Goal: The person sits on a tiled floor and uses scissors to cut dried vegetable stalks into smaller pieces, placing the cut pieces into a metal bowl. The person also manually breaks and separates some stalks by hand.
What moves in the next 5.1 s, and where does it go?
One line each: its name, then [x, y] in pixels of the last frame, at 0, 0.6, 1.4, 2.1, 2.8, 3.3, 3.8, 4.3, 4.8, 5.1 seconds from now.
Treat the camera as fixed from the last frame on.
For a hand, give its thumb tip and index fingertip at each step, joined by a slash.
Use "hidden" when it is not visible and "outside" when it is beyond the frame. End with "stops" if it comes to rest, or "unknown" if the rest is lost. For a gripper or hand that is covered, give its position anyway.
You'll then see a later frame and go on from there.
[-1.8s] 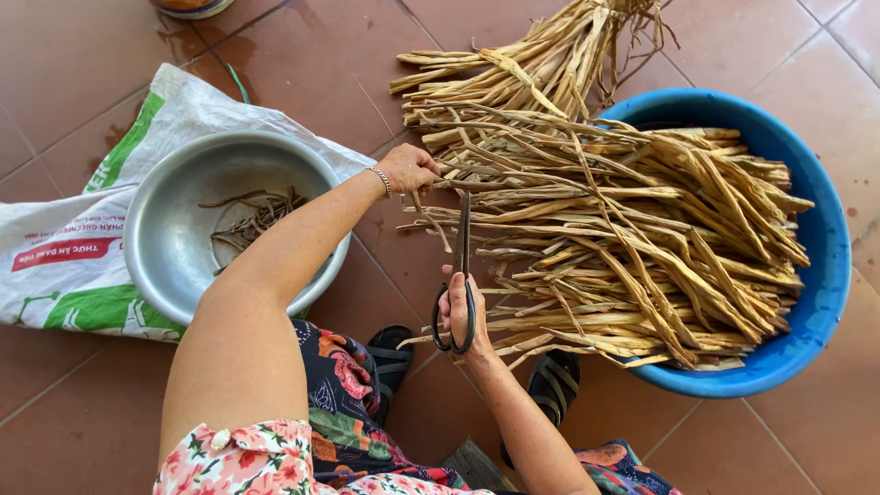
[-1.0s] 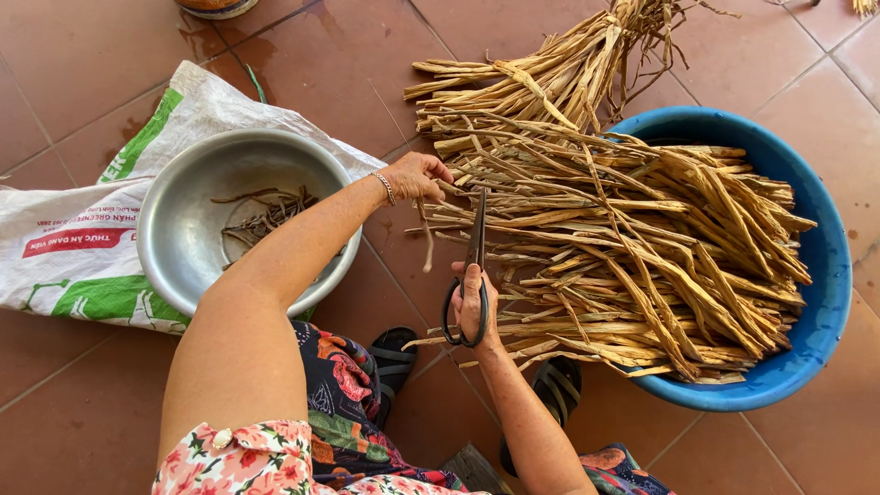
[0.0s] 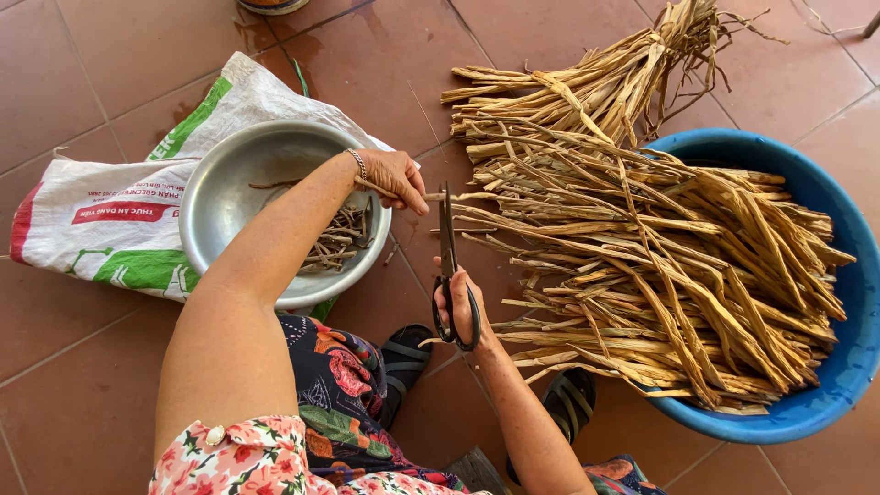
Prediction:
black metal scissors: [451, 272] [496, 263] [546, 286] [580, 278] [576, 291] [783, 231] [684, 283] [679, 301] [681, 307] [702, 302]
loose pile of dried stalks: [667, 272] [667, 272] [647, 257] [664, 258] [653, 261] [649, 270] [676, 280] [686, 272] [694, 275] [695, 270]
left hand: [424, 211]/[418, 207] [335, 196]/[328, 185] [533, 230]/[524, 214] [567, 190]/[577, 200] [556, 205]/[573, 174] [603, 254]/[629, 229] [565, 307]/[589, 294] [595, 207]/[609, 198] [551, 240]/[547, 236] [496, 229]/[491, 223]
right hand: [462, 273]/[437, 262] [508, 259]/[477, 253] [570, 294]/[526, 273] [604, 285]/[562, 265] [594, 298]/[554, 277] [777, 237]/[733, 231] [660, 294]/[690, 262] [663, 318]/[682, 288] [661, 319]/[685, 288] [689, 315]/[700, 282]

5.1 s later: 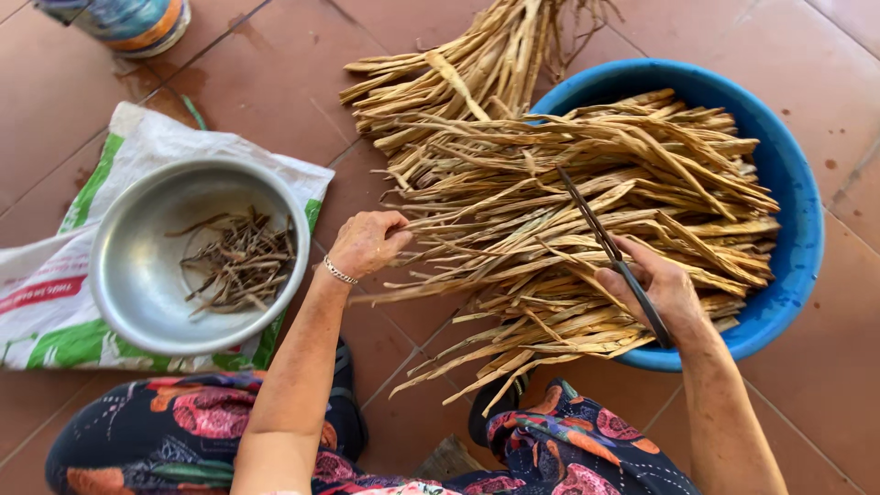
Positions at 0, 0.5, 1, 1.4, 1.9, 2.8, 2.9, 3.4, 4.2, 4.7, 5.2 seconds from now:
black metal scissors: [615, 257] [529, 273] [542, 276] [548, 319] [530, 290] [554, 271] [559, 277] [566, 290] [571, 262] [570, 255] [543, 255]
left hand: [408, 234]/[405, 229] [375, 239]/[385, 219] [422, 233]/[424, 220] [448, 250]/[445, 246] [417, 241]/[415, 245] [484, 193]/[491, 189] [493, 199]/[509, 188] [491, 172]/[507, 158] [396, 145]/[394, 142] [281, 215]/[265, 202] [451, 161]/[464, 147]
right hand: [600, 274]/[613, 236] [531, 284]/[519, 262] [558, 289]/[529, 268] [581, 310]/[535, 324] [536, 294]/[510, 297] [545, 296]/[556, 257] [548, 300]/[561, 259] [554, 309]/[565, 270] [556, 275]/[565, 249] [550, 269]/[566, 234] [529, 275]/[547, 240]

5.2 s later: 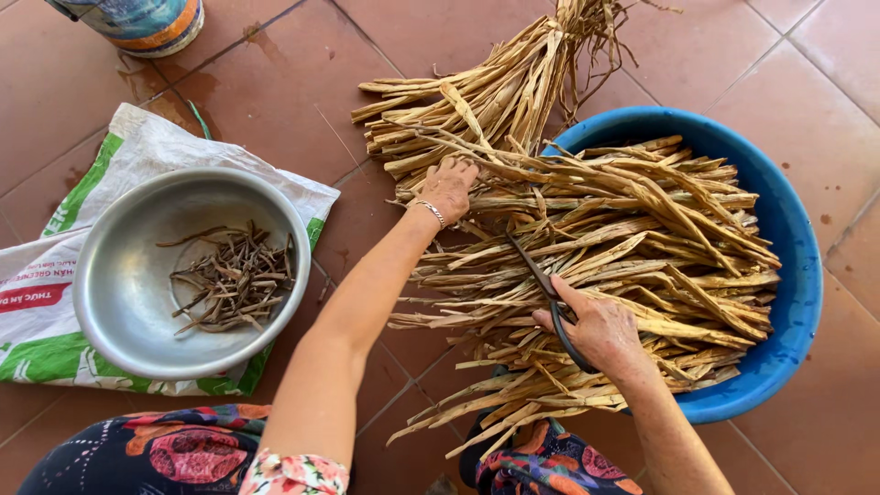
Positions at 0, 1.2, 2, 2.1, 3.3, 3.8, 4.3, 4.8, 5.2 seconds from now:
black metal scissors: [551, 296] [542, 288] [537, 293] [539, 293] [534, 295] [533, 310] [541, 313] [543, 309] [503, 315]
left hand: [459, 187]/[473, 172] [299, 242]/[297, 233] [460, 218]/[460, 213] [461, 221]/[461, 214] [474, 252]/[476, 254] [286, 254]/[276, 244] [466, 245]/[465, 244] [412, 231]/[411, 232] [424, 257]/[422, 259]
right hand: [536, 317]/[555, 279] [522, 297]/[542, 302] [538, 312]/[537, 281] [540, 307]/[536, 279] [529, 302]/[525, 285] [517, 327]/[529, 289] [525, 330]/[538, 292] [538, 319]/[526, 299] [509, 306]/[516, 339]

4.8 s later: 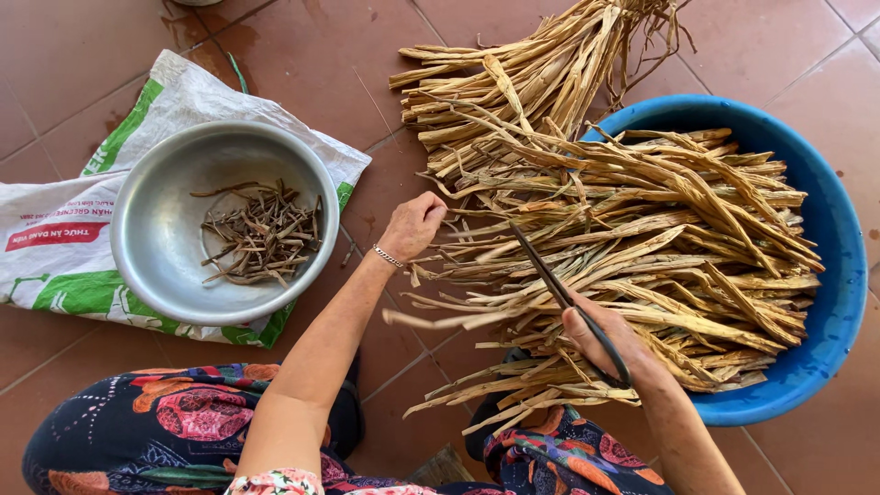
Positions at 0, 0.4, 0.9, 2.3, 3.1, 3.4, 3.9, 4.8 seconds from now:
black metal scissors: [567, 301] [525, 302] [538, 312] [501, 314] [537, 256] [548, 294] [556, 294] [488, 288]
loose pile of dried stalks: [635, 264] [635, 264] [635, 264] [635, 264] [635, 264] [632, 269] [617, 258] [617, 258]
left hand: [442, 207]/[440, 208] [453, 234]/[450, 237] [434, 238]/[437, 230] [417, 221]/[413, 217] [286, 237]/[284, 225] [387, 213]/[390, 205] [440, 222]/[439, 209] [409, 225]/[416, 229]
right hand: [561, 311]/[549, 290] [533, 293]/[534, 328] [552, 316]/[516, 308] [513, 301]/[496, 337] [518, 271]/[535, 244] [531, 309]/[541, 268] [538, 310]/[546, 270] [497, 282]/[469, 284]

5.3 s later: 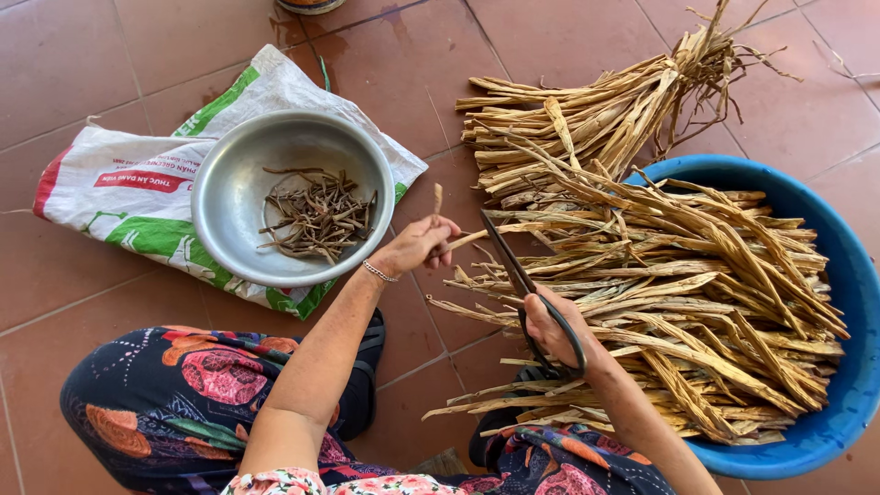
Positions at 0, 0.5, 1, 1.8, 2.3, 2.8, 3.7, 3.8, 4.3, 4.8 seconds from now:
black metal scissors: [529, 294] [509, 303] [574, 260] [613, 303] [608, 310] [597, 312] [575, 295] [574, 296] [568, 301] [555, 290]
left hand: [445, 230]/[453, 235] [440, 239]/[438, 239] [328, 214]/[323, 200] [549, 212]/[540, 203] [522, 198]/[517, 202] [510, 235]/[509, 232] [515, 243]/[515, 242] [512, 243]/[513, 242] [473, 247]/[481, 248] [467, 245]/[476, 244]
right hand: [526, 296]/[512, 299] [519, 297]/[500, 298] [559, 274]/[580, 233] [595, 322]/[612, 280] [592, 324]/[610, 283] [593, 321]/[591, 300] [572, 296]/[574, 315] [572, 290]/[575, 319] [560, 309]/[557, 298] [542, 292]/[547, 303]

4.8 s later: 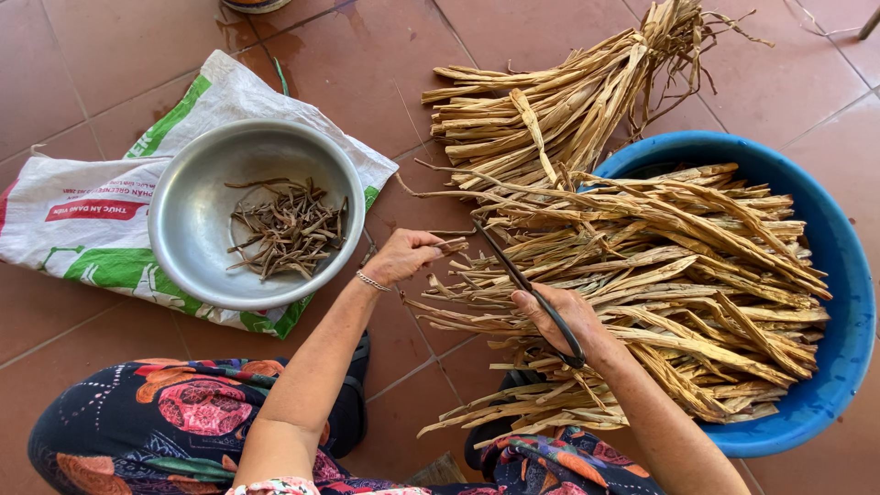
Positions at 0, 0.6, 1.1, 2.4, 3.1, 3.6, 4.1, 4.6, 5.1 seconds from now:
black metal scissors: [529, 292] [525, 282] [503, 277] [497, 259] [605, 285] [712, 443] outside outside outside
loose pile of dried stalks: [646, 300] [646, 300] [646, 300] [646, 300] [646, 300] [629, 281] [630, 223] [663, 267] [649, 257]
left hand: [439, 252]/[449, 249] [432, 218]/[429, 195] [442, 228]/[442, 234] [442, 206]/[438, 218] [375, 217]/[366, 186] [532, 394]/[596, 346] [556, 195]/[597, 196] [575, 339]/[602, 333] [517, 346]/[573, 339]
right hand: [516, 295]/[524, 304] [526, 277]/[531, 306] [500, 266]/[495, 290] [498, 256]/[484, 267] [592, 306]/[604, 268] [688, 450]/[726, 428] outside outside outside

